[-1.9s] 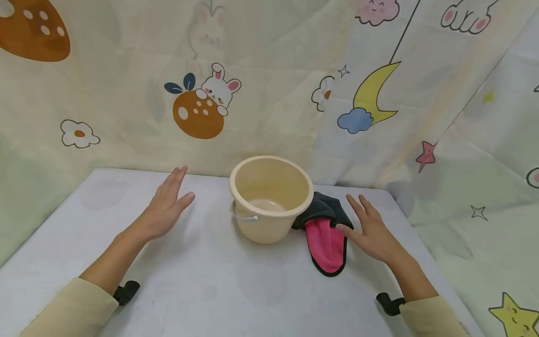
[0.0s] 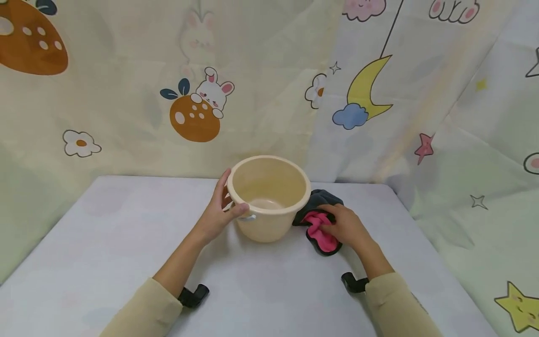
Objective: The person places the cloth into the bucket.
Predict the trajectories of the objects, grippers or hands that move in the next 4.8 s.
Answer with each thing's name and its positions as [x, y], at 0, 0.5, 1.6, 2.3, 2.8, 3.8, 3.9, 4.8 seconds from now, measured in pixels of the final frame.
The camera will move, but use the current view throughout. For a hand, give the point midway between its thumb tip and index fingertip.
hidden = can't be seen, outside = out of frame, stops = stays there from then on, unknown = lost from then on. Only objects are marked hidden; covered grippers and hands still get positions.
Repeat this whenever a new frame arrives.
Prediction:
pink and gray cloth: [320, 221] [321, 220] [337, 192] [334, 178] [321, 167] [284, 170] [283, 172] [269, 184]
right hand: [322, 218] [329, 213] [349, 186] [346, 169] [333, 156] [292, 159] [291, 161] [277, 177]

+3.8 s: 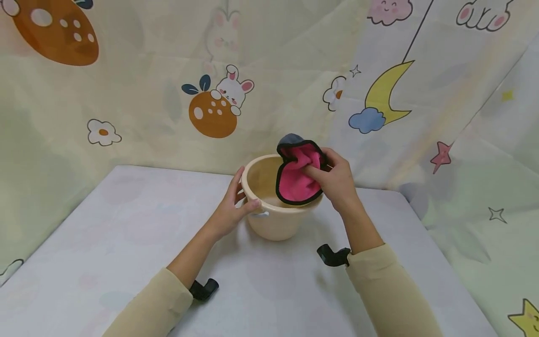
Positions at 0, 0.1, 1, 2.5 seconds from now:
pink and gray cloth: [300, 169] [299, 172] [284, 183] [273, 193]
right hand: [308, 160] [307, 162] [291, 177] [279, 191]

